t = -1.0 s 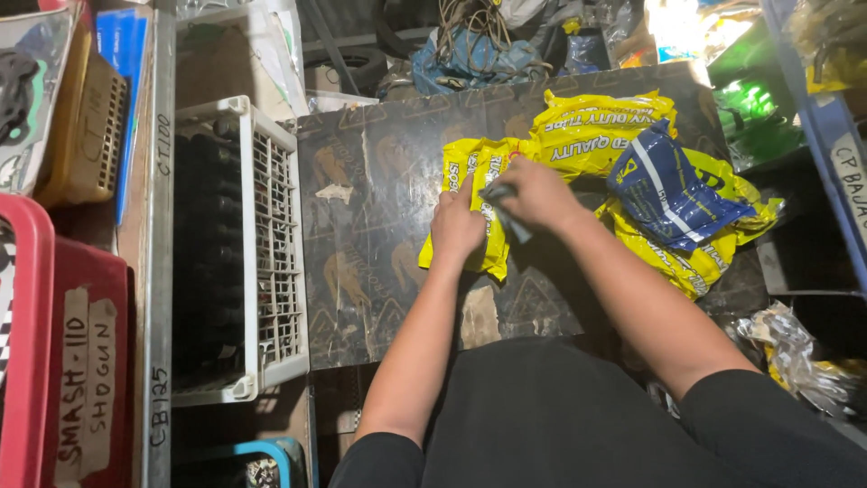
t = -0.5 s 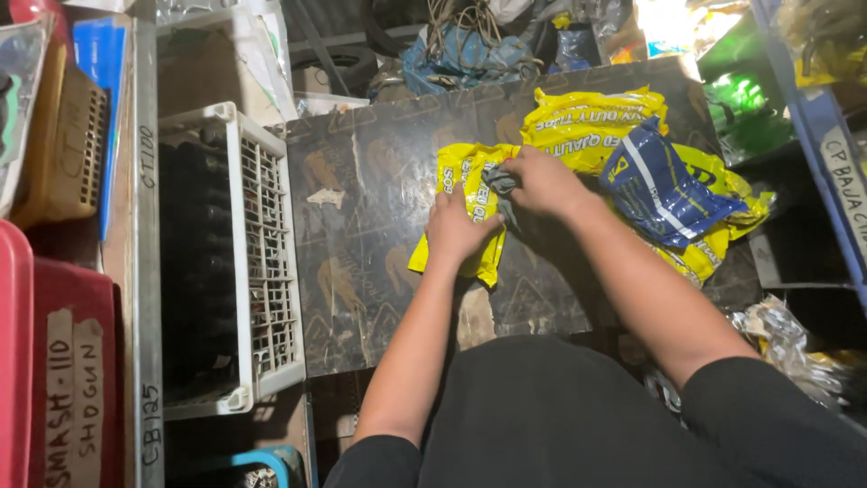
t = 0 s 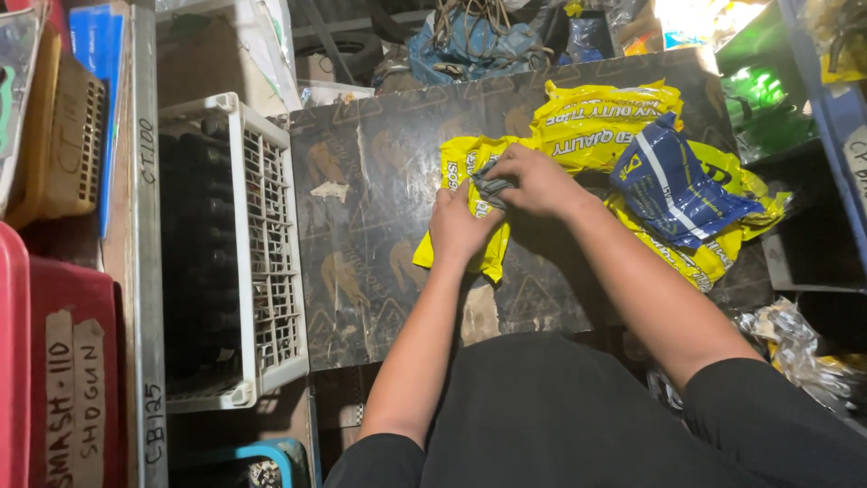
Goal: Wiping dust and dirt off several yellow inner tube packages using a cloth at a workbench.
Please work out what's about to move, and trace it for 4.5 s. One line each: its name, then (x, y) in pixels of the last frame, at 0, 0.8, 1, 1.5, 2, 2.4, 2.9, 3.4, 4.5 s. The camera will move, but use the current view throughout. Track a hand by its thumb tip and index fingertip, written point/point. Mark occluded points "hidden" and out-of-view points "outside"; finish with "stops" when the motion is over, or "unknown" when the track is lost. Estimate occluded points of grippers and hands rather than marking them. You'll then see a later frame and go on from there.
grey cloth: (490, 187) (505, 205) (496, 197) (502, 182) (491, 200) (487, 203) (485, 185) (485, 207) (487, 217)
right hand: (504, 193)/(490, 177) (508, 195)/(499, 182) (502, 197)/(493, 186) (510, 178)/(504, 168) (504, 203)/(491, 192) (497, 202)/(486, 195) (489, 175)/(483, 158) (493, 204)/(483, 191) (496, 208)/(486, 200)

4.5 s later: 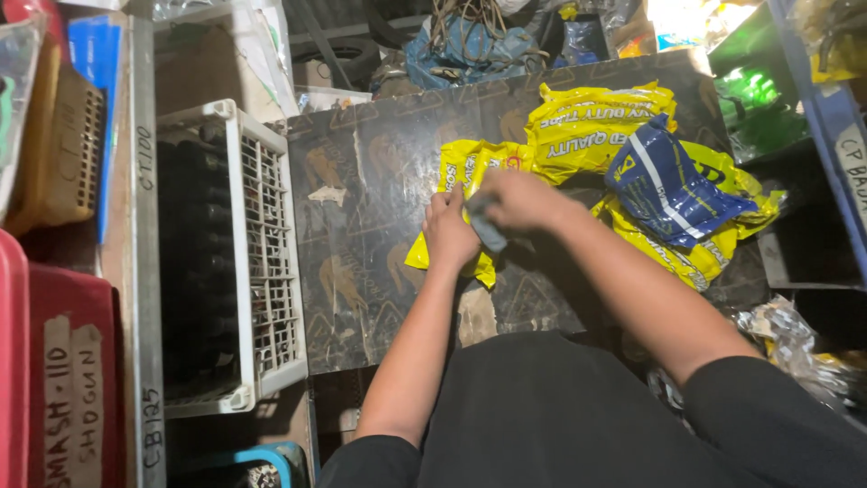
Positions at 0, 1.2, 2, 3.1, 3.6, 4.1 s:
yellow inner tube package: (467, 207) (466, 194) (438, 185) (471, 202) (479, 203) (464, 199)
grey cloth: (484, 220) (475, 192) (444, 220) (471, 183) (467, 191) (473, 202)
left hand: (483, 214)/(458, 186) (460, 207)/(452, 182) (404, 174)/(440, 164) (440, 174)/(464, 173) (435, 165)/(476, 165) (428, 166)/(454, 170)
right hand: (493, 211)/(483, 202) (482, 189)/(477, 174) (450, 225)/(441, 216) (479, 171)/(471, 129) (476, 167)/(481, 148) (484, 191)/(489, 176)

